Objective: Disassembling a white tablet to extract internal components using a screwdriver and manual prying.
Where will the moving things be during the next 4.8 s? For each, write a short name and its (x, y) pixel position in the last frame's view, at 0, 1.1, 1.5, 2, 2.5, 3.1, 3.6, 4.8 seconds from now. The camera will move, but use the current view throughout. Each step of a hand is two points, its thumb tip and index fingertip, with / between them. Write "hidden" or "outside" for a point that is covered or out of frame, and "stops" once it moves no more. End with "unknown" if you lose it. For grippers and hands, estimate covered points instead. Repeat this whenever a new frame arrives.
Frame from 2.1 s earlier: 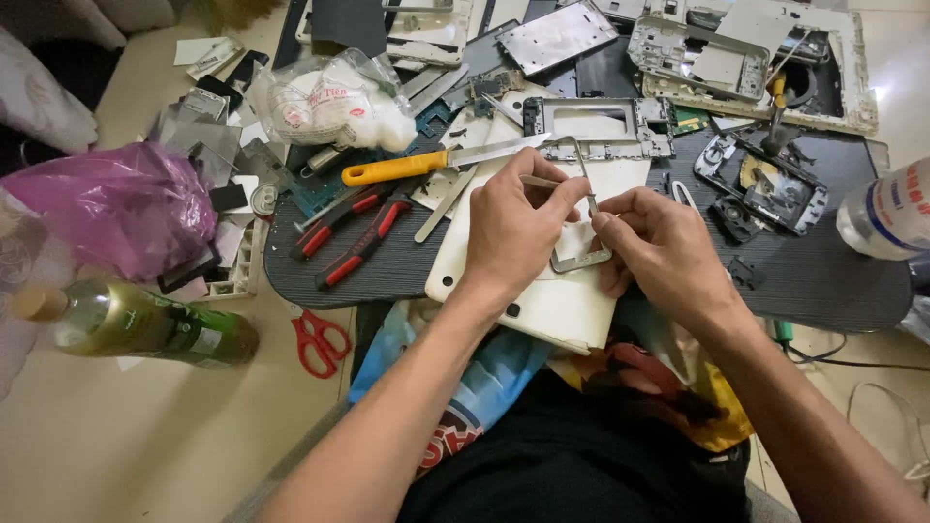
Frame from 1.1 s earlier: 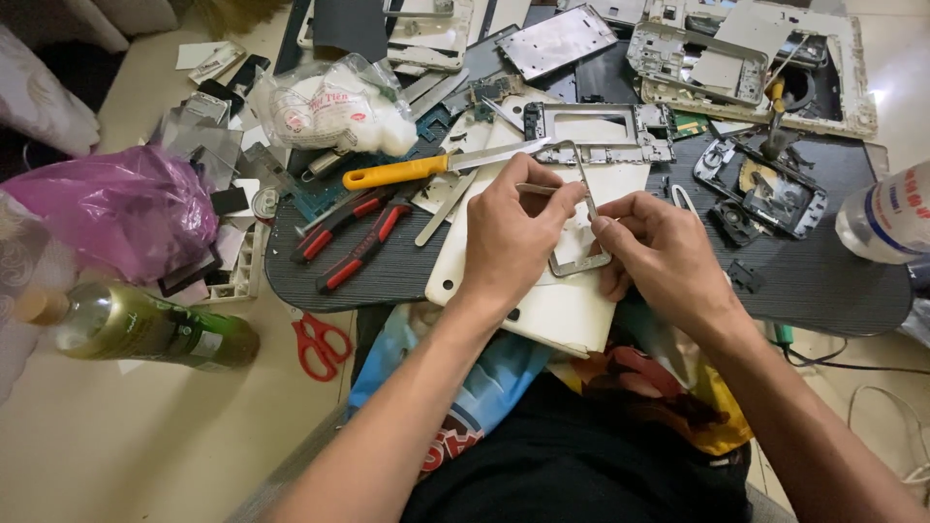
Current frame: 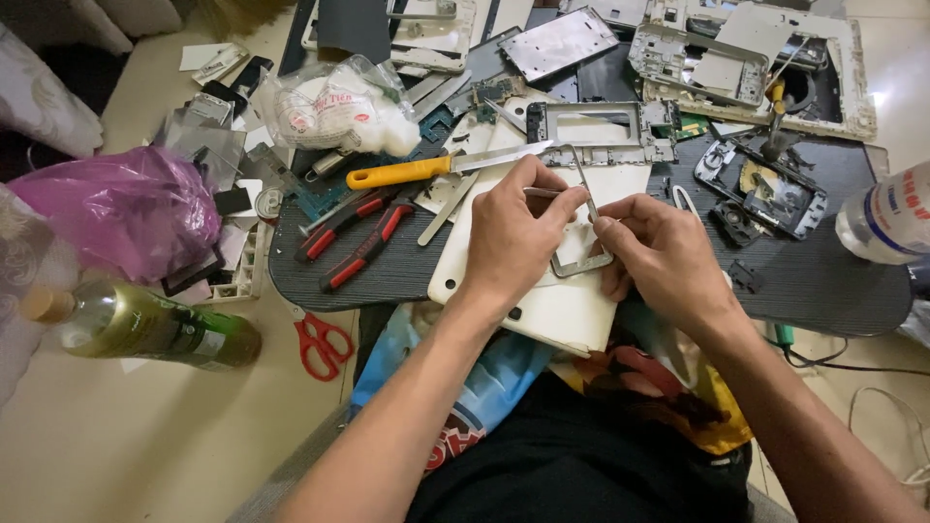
yellow-handled knife: (448, 164) (442, 167) (443, 189) (509, 239) stops
slim metal scalpel tool: (543, 192) (501, 240) (501, 240) hidden hidden hidden hidden hidden
left hand: (587, 191)/(569, 194) (496, 154)/(481, 147) (487, 133)/(490, 137) (562, 205)/(547, 216) (558, 211)/(551, 221) (551, 206)/(546, 211) (550, 206)/(548, 214) (562, 209)/(552, 222)
right hand: (609, 227)/(597, 218) (609, 219)/(603, 225) (621, 209)/(610, 214) (616, 213)/(603, 217) stops

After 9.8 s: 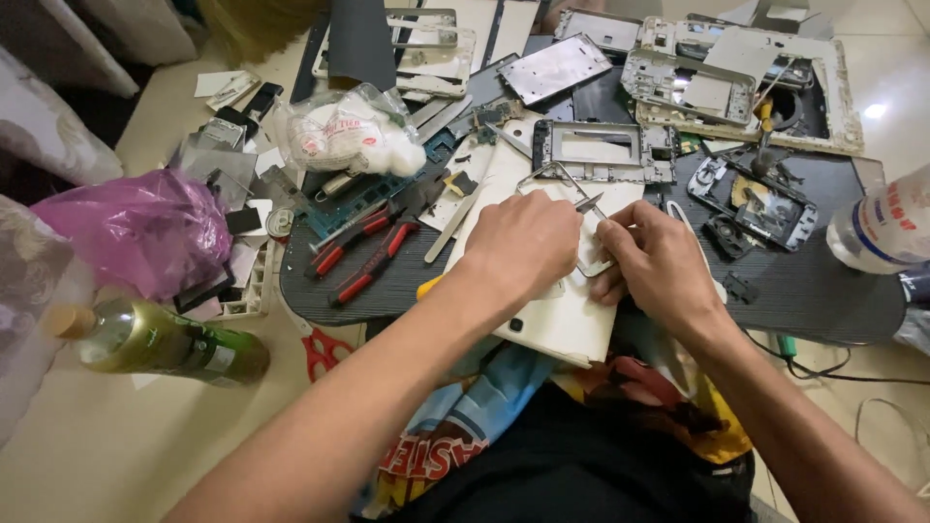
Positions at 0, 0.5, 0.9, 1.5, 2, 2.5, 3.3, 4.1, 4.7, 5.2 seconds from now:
left hand: (559, 232)/(554, 247) (558, 234)/(553, 252) (571, 223)/(552, 253) (563, 224)/(542, 252) (563, 211)/(543, 243) (564, 220)/(544, 248) (560, 212)/(540, 241) (557, 221)/(542, 247) (557, 215)/(540, 241) (547, 216)/(537, 239)
right hand: (609, 228)/(601, 237) (609, 228)/(600, 236) (614, 224)/(602, 222) stops

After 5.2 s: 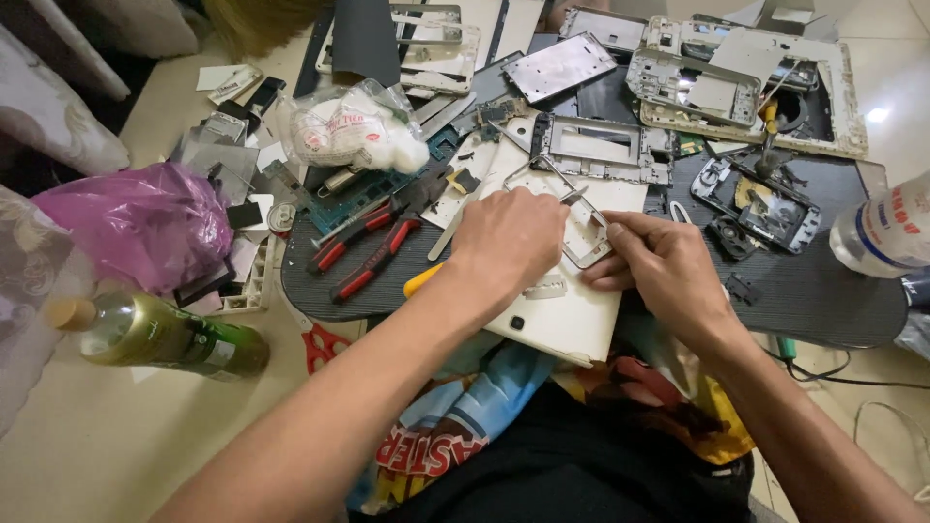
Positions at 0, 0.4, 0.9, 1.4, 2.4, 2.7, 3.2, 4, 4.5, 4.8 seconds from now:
yellow-handled knife: (494, 240) (495, 245) (496, 245) (498, 245) (473, 286) (492, 305) (496, 211) (490, 198) (503, 168) (502, 177)
left hand: (548, 214)/(538, 237) (547, 226)/(539, 251) (552, 226)/(539, 245) (554, 226)/(540, 245) (521, 242)/(528, 269) (549, 262)/(560, 288) (529, 251)/(558, 221) (548, 188)/(552, 190) (545, 176)/(550, 187) (544, 179)/(553, 194)
right hand: (620, 228)/(602, 217) (619, 226)/(601, 215) (620, 228)/(599, 214) (617, 228)/(599, 215) (606, 230)/(612, 195) (590, 242)/(569, 225) (611, 220)/(596, 208) (600, 227)/(607, 214) (590, 231)/(588, 220) (592, 231)/(592, 219)

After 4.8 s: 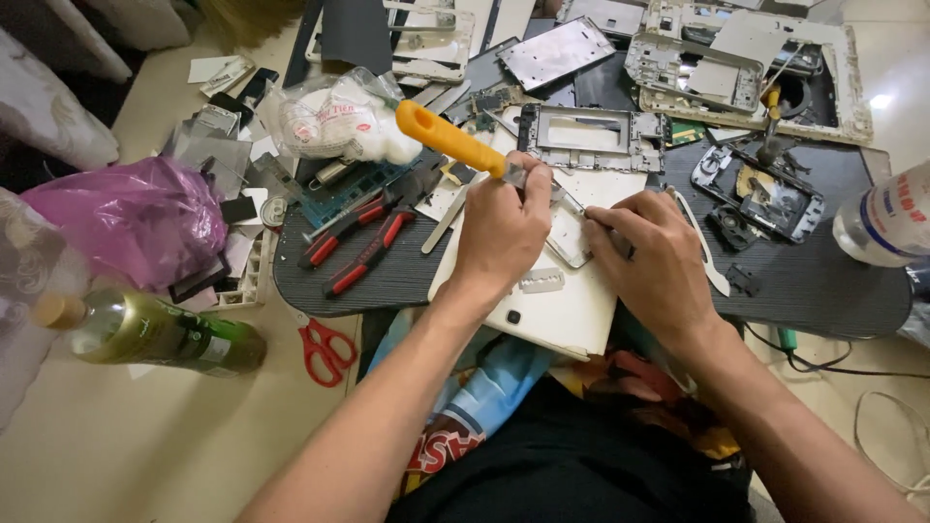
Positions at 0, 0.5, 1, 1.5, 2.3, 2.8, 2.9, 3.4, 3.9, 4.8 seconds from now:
yellow-handled knife: (500, 167) (510, 177) (517, 188) (537, 210) (547, 235) (561, 263) (557, 250) (540, 264) (538, 261) (544, 249)
left hand: (543, 169)/(553, 184) (556, 177)/(556, 185) (566, 175)/(563, 193) (580, 183)/(573, 195) (583, 211)/(576, 198) (592, 226)/(587, 212) (581, 220)/(580, 203) (558, 221)/(577, 207) stops

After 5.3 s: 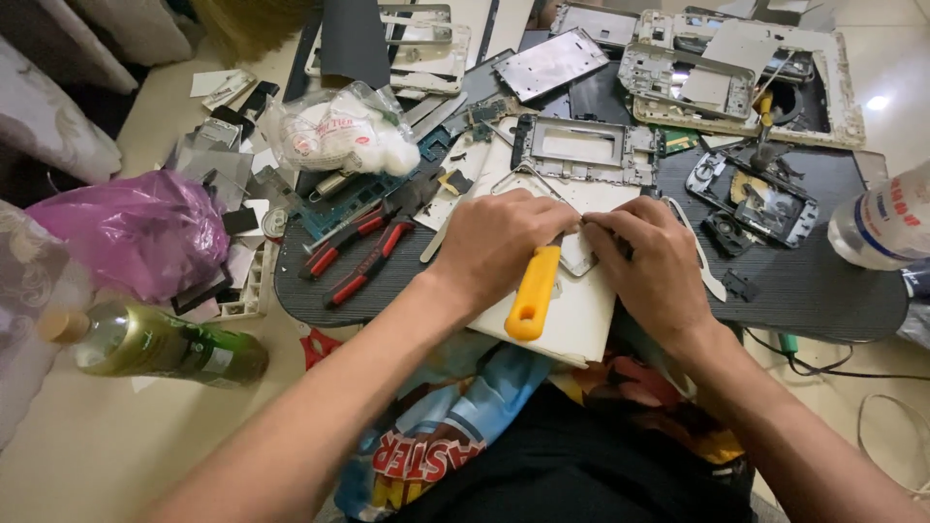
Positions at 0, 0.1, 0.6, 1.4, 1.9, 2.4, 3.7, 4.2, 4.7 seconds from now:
yellow-handled knife: (543, 260) (548, 258) (553, 263) (553, 263) (556, 277) (546, 271) (517, 235) (544, 280) (536, 267)
left hand: (560, 232)/(570, 215) (559, 235)/(571, 215) (555, 230)/(568, 213) (558, 232)/(571, 210) (549, 231)/(573, 220) (556, 240)/(571, 219) (565, 211)/(564, 206) (565, 239)/(578, 221) (587, 239)/(583, 233)
right hand: (593, 229)/(588, 217) (593, 227)/(588, 218) (594, 227)/(587, 219) (594, 226)/(587, 217) (592, 229)/(584, 218) (604, 233)/(605, 225) stops

